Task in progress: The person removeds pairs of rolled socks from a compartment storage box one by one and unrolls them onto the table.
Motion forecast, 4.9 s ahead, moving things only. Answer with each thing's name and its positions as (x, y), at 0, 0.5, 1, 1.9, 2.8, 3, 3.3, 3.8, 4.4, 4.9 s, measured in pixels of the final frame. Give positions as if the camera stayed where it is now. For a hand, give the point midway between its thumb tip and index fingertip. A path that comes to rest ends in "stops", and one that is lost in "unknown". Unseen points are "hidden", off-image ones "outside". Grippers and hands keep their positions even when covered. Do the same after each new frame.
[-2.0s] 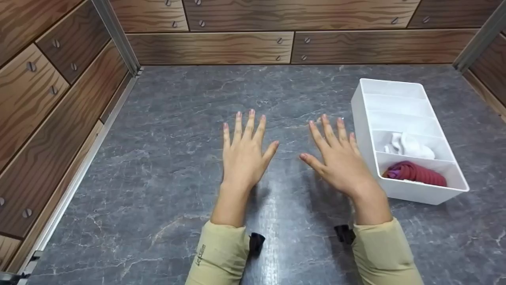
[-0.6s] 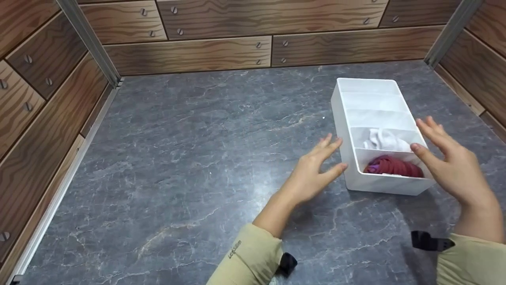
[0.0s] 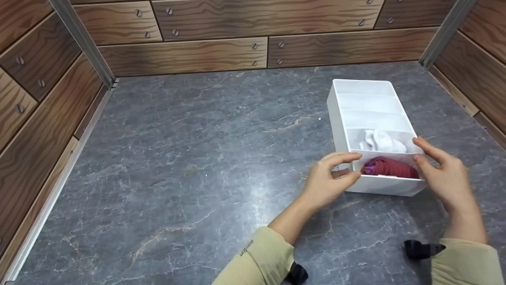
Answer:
maroon sock with yellow cuff: (391, 168) (391, 168) (391, 168) (400, 170) (406, 167) (407, 166) (405, 164) (406, 158) (401, 155) (385, 155)
left hand: (365, 168) (398, 163) (397, 168) (392, 172) (391, 167) (391, 167) (391, 164) (389, 158) (385, 152) (369, 151)
right hand: (417, 149) (421, 153) (421, 153) (420, 152) (422, 150) (424, 150) (418, 151) (426, 150) (429, 152) (425, 150)

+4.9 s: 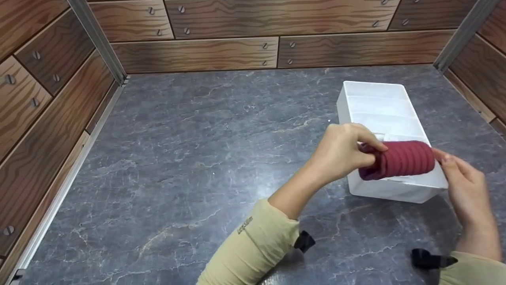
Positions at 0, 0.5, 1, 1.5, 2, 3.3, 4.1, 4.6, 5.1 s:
maroon sock with yellow cuff: hidden hidden hidden (298, 197) (299, 187) (298, 194) (296, 191) (295, 188) (296, 180)
maroon sock with yellow cuff: (399, 159) (352, 174) (320, 201) (306, 176) (302, 167) (304, 175) (302, 176) hidden hidden
left hand: (381, 155) (338, 170) (307, 190) (295, 172) (290, 162) (302, 178) (299, 173) (296, 172) (309, 198)
right hand: (438, 155) (437, 156) (437, 156) (435, 157) (435, 157) (412, 149) (306, 178) (305, 161) (301, 158)

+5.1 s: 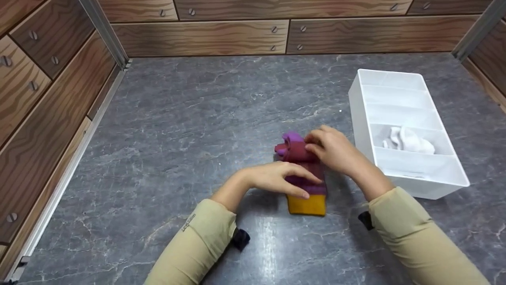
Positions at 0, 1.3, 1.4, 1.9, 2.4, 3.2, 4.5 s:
maroon sock with yellow cuff: (305, 173) (302, 172) (303, 172) (302, 175) (297, 188) (297, 193) (284, 185)
left hand: (320, 192) (316, 197) (316, 194) (312, 212) (307, 229) (309, 202) (303, 220)

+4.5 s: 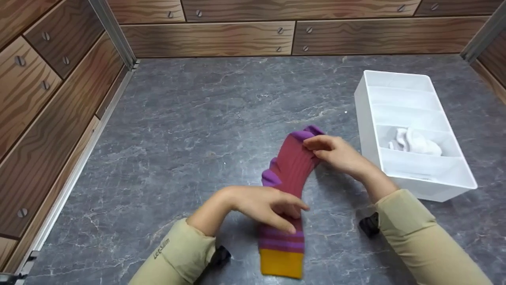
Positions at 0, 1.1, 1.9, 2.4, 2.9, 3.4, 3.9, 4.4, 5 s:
maroon sock with yellow cuff: (289, 185) (281, 153) (286, 153) (306, 157) (309, 153) (314, 156) (334, 159) stops
maroon sock with yellow cuff: hidden hidden hidden (292, 194) (291, 201) (285, 200) (294, 202) (297, 209) (297, 209)
left hand: (307, 220) (281, 161) (285, 146) (310, 140) (308, 155) (314, 155) (335, 159) (323, 131) (325, 122)
right hand: (316, 152) (325, 173) (329, 187) (304, 209) (321, 193) (312, 204) (322, 209) (330, 209) (324, 214)

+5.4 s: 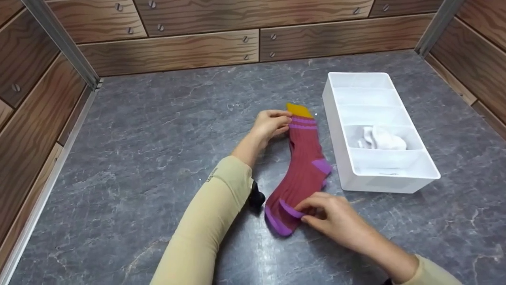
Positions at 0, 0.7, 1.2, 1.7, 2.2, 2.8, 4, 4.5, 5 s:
maroon sock with yellow cuff: (305, 162) (265, 159) (254, 171) (256, 172) (256, 174) (259, 171) (265, 157) stops
maroon sock with yellow cuff: (276, 217) (276, 217) (276, 217) (276, 217) (298, 174) (300, 169) (303, 145) stops
left hand: (298, 122) (265, 112) (250, 127) (257, 128) (272, 155) (274, 151) (356, 154) (378, 136) (385, 142)
right hand: (304, 216) (269, 210) (249, 229) (287, 191) (307, 181) (310, 175) (417, 148) (419, 153) (420, 153)

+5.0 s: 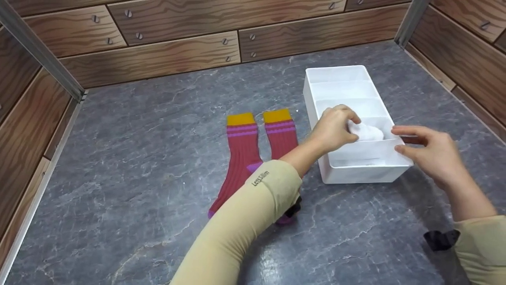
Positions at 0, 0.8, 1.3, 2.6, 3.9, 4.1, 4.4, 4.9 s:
rolled white socks: (366, 132) (367, 133) (367, 132) (372, 129) (368, 122) (367, 121) (364, 115) (338, 111)
left hand: (362, 134) (364, 135) (364, 136) (364, 129) (359, 120) (359, 119) (355, 114) (326, 111)
right hand: (397, 142) (397, 143) (397, 143) (396, 142) (383, 125) (382, 124) (381, 121) (355, 116)

